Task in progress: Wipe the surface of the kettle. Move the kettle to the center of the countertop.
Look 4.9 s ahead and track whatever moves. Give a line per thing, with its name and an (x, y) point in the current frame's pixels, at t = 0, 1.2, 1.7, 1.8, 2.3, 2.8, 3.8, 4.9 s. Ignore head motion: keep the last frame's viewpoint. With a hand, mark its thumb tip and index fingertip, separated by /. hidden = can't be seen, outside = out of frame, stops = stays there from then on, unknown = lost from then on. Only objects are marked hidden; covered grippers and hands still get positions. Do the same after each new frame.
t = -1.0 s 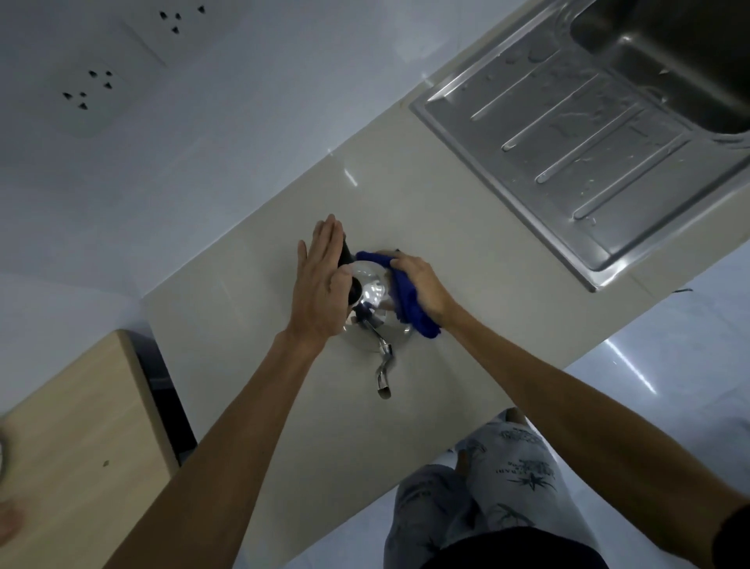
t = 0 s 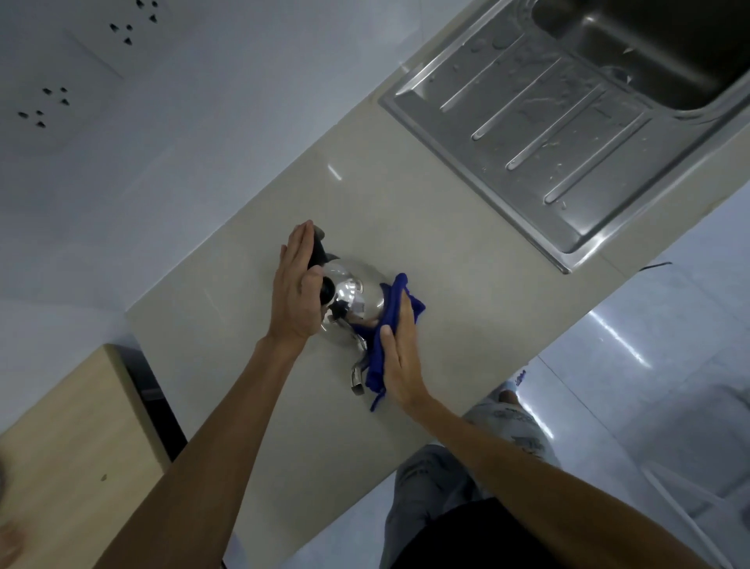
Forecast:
stainless steel gooseneck kettle: (349, 299) (333, 294) (346, 303) (348, 306) (360, 323) (353, 326) (340, 362) (270, 350)
blue cloth: (388, 328) (358, 302) (390, 327) (397, 326) (462, 257) (485, 258) (495, 258) (495, 258)
left hand: (312, 267)/(309, 231) (309, 266)/(302, 232) (307, 266)/(301, 234) (308, 265)/(303, 236) (326, 275)/(310, 261) (329, 273)/(306, 259) (285, 385)/(277, 367) (234, 401)/(220, 397)
right hand: (385, 325)/(400, 295) (361, 288)/(346, 262) (385, 329)/(398, 282) (397, 331)/(399, 283) (480, 292)/(448, 235) (461, 284)/(464, 241) (379, 322)/(381, 304) (284, 281)/(293, 283)

